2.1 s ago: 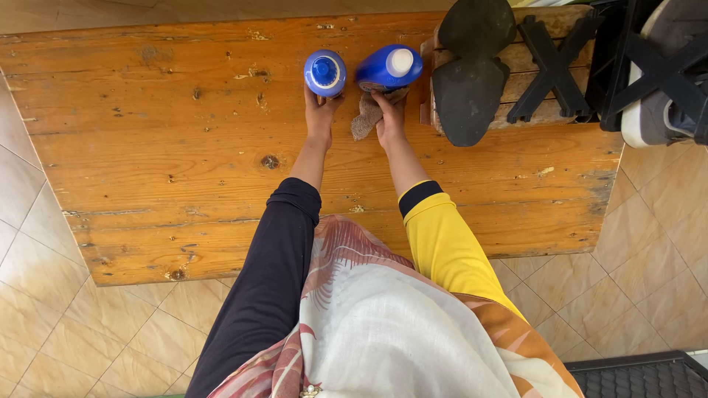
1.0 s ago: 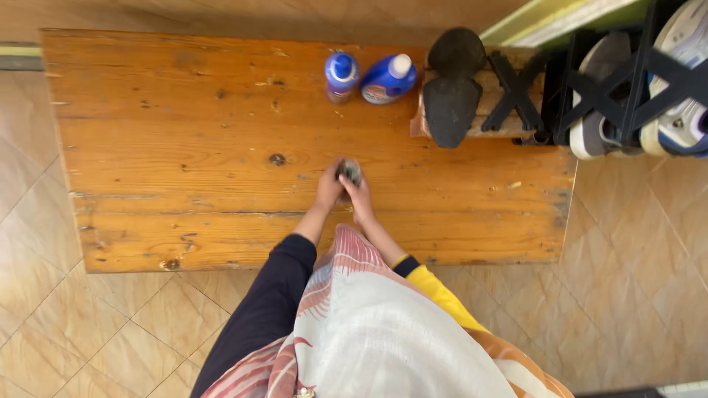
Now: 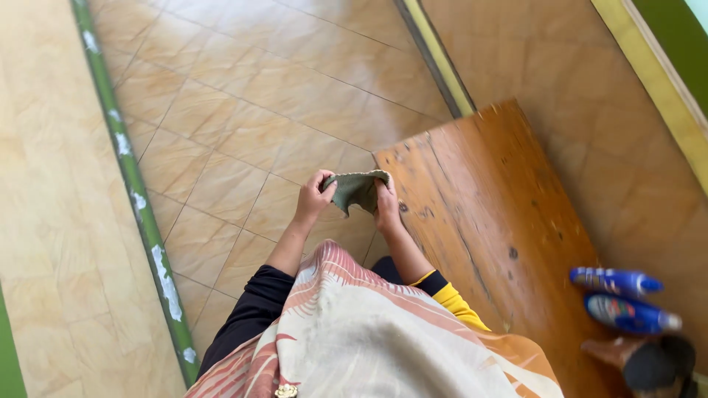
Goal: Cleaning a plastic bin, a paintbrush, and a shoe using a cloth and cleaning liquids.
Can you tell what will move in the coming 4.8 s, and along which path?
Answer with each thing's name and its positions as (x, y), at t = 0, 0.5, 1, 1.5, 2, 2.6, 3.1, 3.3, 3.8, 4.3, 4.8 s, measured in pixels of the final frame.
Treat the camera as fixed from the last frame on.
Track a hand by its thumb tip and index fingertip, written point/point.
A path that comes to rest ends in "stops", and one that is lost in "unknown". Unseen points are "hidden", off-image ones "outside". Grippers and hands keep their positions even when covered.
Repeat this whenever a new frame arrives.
green and mauve cleaning cloth: (356, 189) (291, 107) outside outside outside outside outside outside outside outside outside
left hand: (335, 182)/(334, 177) (278, 92)/(273, 89) outside outside outside outside outside outside outside outside outside
right hand: (377, 178)/(374, 172) (293, 130)/(291, 101) outside outside outside outside outside outside outside outside outside

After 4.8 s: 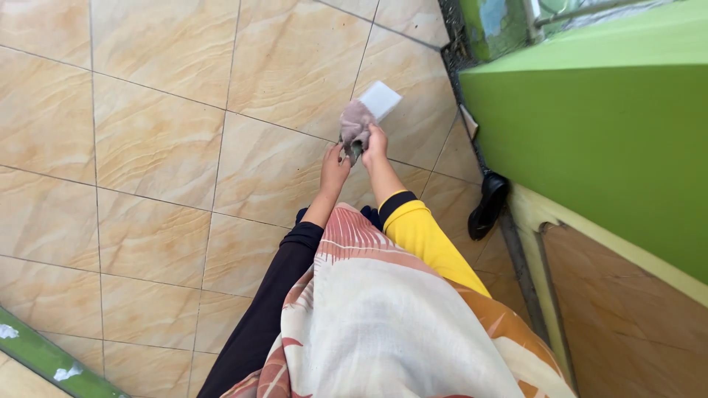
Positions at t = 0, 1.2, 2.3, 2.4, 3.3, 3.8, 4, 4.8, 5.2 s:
translucent white plastic bin: (377, 102) outside outside outside hidden hidden hidden outside outside
left hand: (348, 156)/(341, 142) outside unknown

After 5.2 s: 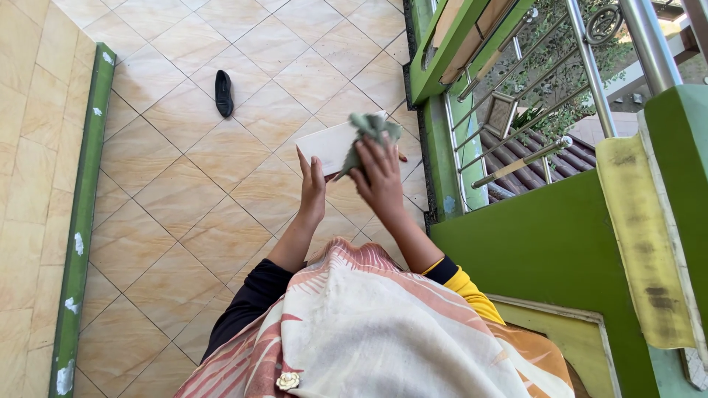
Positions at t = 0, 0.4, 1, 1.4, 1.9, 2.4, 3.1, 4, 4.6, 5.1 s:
green and mauve cleaning cloth: (371, 136) (395, 153) (383, 169) (381, 143) (399, 150) (355, 152) (400, 130) (404, 143) (425, 163) (414, 186)
translucent white plastic bin: (337, 146) (352, 151) (357, 151) (335, 152) (359, 154) (370, 143) (352, 155) (353, 149) (379, 153) (387, 156)
left hand: (314, 157)/(297, 145) (319, 165)/(336, 152) (331, 162)/(318, 143) (315, 171)/(344, 150) (341, 173)/(324, 145) (334, 160)/(349, 152) (345, 162)/(304, 143) (327, 161)/(315, 140) (340, 168)/(375, 168) (347, 172)/(380, 173)
right hand: (349, 174)/(355, 148) (408, 142)/(403, 124) (364, 173)/(390, 148) (377, 167)/(383, 136) (393, 163)/(410, 135) (350, 181)/(353, 154) (381, 157)/(381, 132) (399, 169)/(406, 143) (405, 177)/(427, 168) (374, 195)/(407, 181)

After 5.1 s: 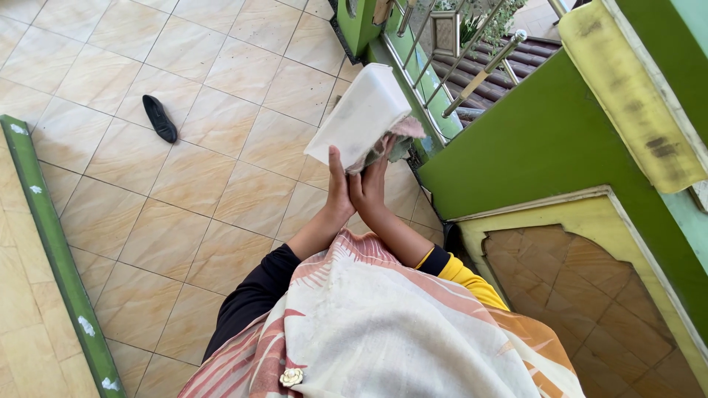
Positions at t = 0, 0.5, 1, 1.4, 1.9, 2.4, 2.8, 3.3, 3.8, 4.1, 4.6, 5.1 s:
green and mauve cleaning cloth: (396, 137) (447, 123) (544, 247) (576, 380) outside outside outside outside outside outside outside outside
translucent white plastic bin: (358, 118) (385, 140) (473, 228) (524, 335) outside outside outside outside outside outside outside outside
left hand: (326, 149)/(357, 138) (374, 163)/(353, 143) (459, 255)/(432, 197) (496, 326)/(500, 282) (554, 386)/(562, 364) outside outside outside outside outside outside outside
right hand: (361, 162)/(388, 135) (418, 151)/(434, 125) (505, 263)/(536, 252) (560, 394)/(568, 374) outside outside outside outside outside outside outside outside

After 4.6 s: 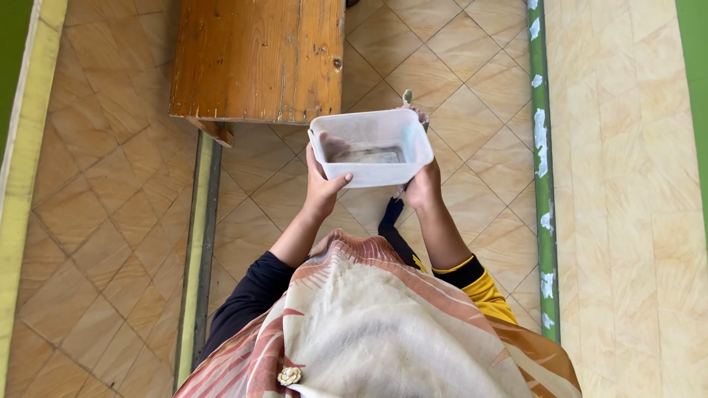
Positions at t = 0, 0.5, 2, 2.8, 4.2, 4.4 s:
green and mauve cleaning cloth: (415, 119) (470, 56) outside outside outside outside
translucent white plastic bin: (368, 148) outside outside outside outside outside
left hand: (351, 176)/(326, 133) (421, 76)/(379, 43) outside outside outside outside
right hand: (419, 140)/(405, 125) (484, 31)/(462, 29) outside outside outside outside

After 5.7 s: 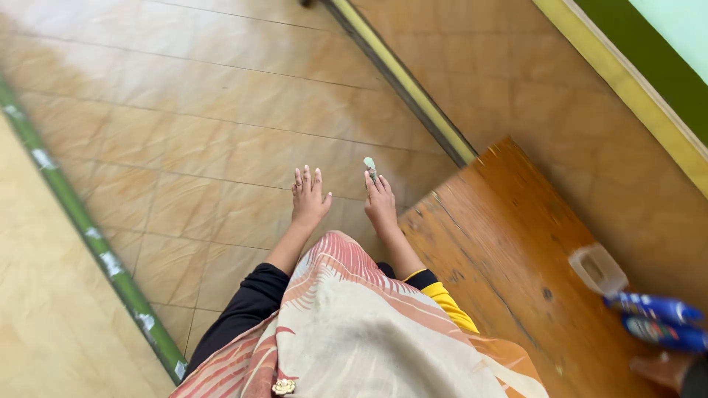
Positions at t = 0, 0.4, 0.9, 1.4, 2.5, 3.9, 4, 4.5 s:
green and mauve cleaning cloth: (371, 169) (277, 141) (220, 44) outside outside outside outside outside
left hand: (329, 195)/(316, 169) (284, 154)/(261, 129) (213, 40)/(206, 32) outside outside outside outside outside
right hand: (371, 192)/(367, 171) (283, 138)/(270, 125) (214, 22)/(208, 3) outside outside outside outside outside

